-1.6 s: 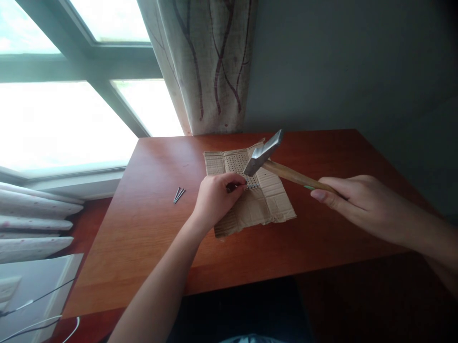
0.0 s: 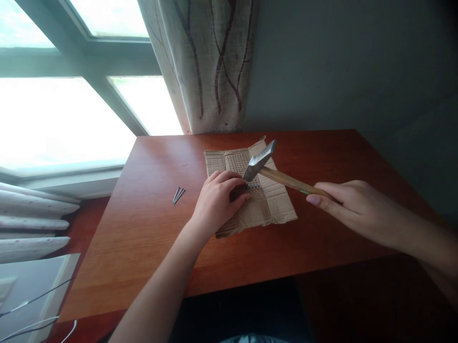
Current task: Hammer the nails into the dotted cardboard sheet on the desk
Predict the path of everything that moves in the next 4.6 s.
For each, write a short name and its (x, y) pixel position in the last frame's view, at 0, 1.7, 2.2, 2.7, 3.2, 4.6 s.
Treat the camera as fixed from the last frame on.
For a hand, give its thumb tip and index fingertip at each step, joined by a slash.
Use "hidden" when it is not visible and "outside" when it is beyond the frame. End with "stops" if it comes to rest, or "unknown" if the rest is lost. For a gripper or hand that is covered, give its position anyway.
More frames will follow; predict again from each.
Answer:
wooden-handled hammer: (282, 178) (320, 146) (342, 128) (344, 132) (350, 135) (352, 138)
steel nail: (176, 193) (176, 193) (176, 193) (176, 193) (176, 193) (174, 181)
left hand: (248, 195)/(245, 187) (245, 195)/(241, 183) (245, 195)/(242, 182) (246, 192)/(245, 180) (179, 191)/(175, 190) (175, 185)/(175, 181)
right hand: (304, 200)/(330, 213) (313, 175)/(327, 187) (311, 143)/(310, 165) (310, 146)/(309, 166) (314, 147)/(311, 167) (313, 151)/(310, 170)

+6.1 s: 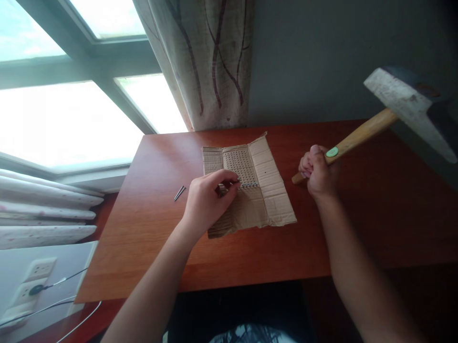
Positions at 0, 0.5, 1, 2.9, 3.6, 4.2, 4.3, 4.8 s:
wooden-handled hammer: (366, 131) (365, 132) (365, 131) (311, 138) (279, 175) stops
left hand: (235, 185)/(236, 184) (235, 186)/(236, 185) (235, 185)/(236, 185) (235, 188)/(238, 187) (235, 188)/(238, 187) (236, 188)/(239, 188) (236, 188)/(239, 188) (241, 193)/(238, 182)
right hand: (316, 145)/(315, 167) (315, 146)/(315, 168) (314, 146)/(315, 167) (306, 172)/(316, 184) (301, 200)/(332, 212) stops

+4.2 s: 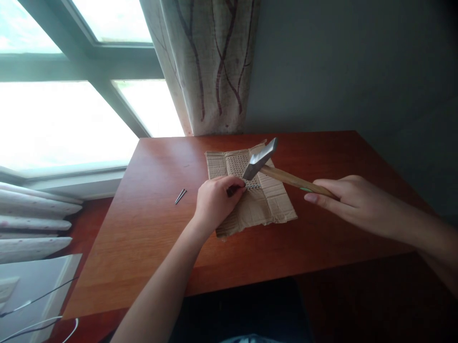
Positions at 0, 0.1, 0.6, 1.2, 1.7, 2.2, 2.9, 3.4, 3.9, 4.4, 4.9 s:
wooden-handled hammer: (282, 176) (282, 178) (280, 178) (273, 180) (269, 185) (326, 134) (346, 133) (344, 134) (339, 136) stops
steel nail: (180, 195) (180, 195) (180, 195) (180, 195) (180, 195) (180, 195) (180, 195) (181, 192) (201, 178) (239, 183) (240, 182)
left hand: (240, 190)/(243, 190) (240, 190)/(243, 190) (245, 195)/(241, 184) (245, 196)/(240, 185) (244, 196)/(238, 180) (246, 191)/(242, 180) (182, 193)/(179, 194) (179, 193)/(177, 198) (203, 182)/(197, 180) (238, 185)/(236, 185) (237, 186)/(237, 186)
right hand: (302, 198)/(324, 209) (302, 199)/(324, 210) (302, 198)/(325, 210) (292, 201)/(314, 211) (288, 202)/(310, 212) (307, 161)/(320, 176) (313, 147)/(312, 169) (312, 149)/(309, 170) (309, 150)/(308, 170) stops

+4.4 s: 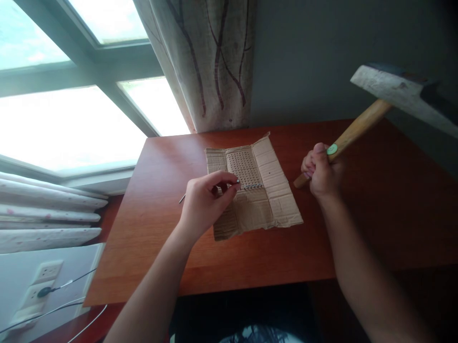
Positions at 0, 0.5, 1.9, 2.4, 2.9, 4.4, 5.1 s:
wooden-handled hammer: (361, 125) (362, 125) (310, 146) (277, 181) (280, 172) (270, 184) (303, 156)
left hand: (237, 186)/(236, 185) (237, 187)/(237, 187) (238, 189)/(240, 189) (238, 189)/(239, 190) (238, 189)/(239, 190) (240, 196)/(238, 185) (242, 196)/(239, 181)
right hand: (320, 144)/(319, 167) (319, 143)/(319, 167) (314, 174)/(333, 187) (302, 199)/(325, 209) (301, 196)/(327, 208) (293, 204)/(316, 214) (304, 179)/(328, 192)

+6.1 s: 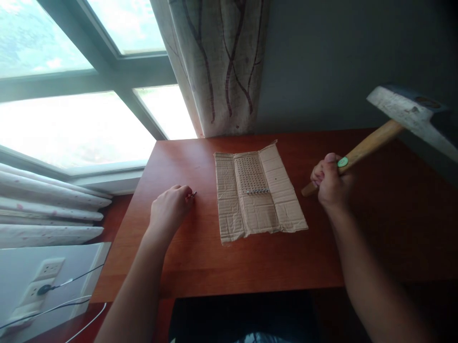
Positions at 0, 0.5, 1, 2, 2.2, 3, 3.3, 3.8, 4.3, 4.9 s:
wooden-handled hammer: (373, 142) (366, 142) (360, 142) (362, 142) (363, 142) (353, 143) (345, 143) (288, 179) (281, 180) (284, 178)
steel nail: (193, 194) (201, 182) (242, 188) stops
left hand: (191, 196)/(189, 198) (202, 188)/(201, 186) (240, 191)/(241, 190) stops
right hand: (329, 154)/(328, 177) (326, 156)/(325, 177) (321, 156)/(321, 179) (322, 156)/(322, 179) (322, 157)/(322, 179) (316, 159)/(319, 180) (313, 159)/(316, 178) (312, 197)/(334, 210) (307, 198)/(331, 212) (309, 199)/(336, 213)

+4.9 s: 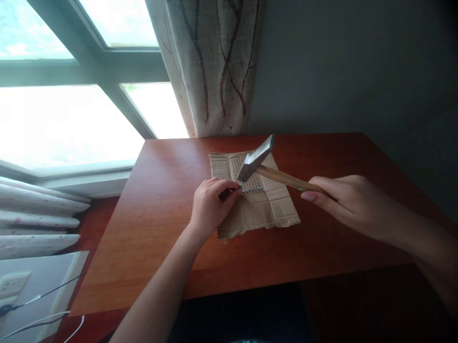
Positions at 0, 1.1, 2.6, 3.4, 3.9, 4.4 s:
wooden-handled hammer: (278, 176) (278, 177) (278, 181) (272, 182) (270, 182) (267, 189)
right hand: (302, 195)/(325, 207) (302, 196)/(326, 208) (300, 200)/(323, 213) (295, 198)/(317, 211) (292, 200)/(313, 213) (288, 205)/(306, 215)

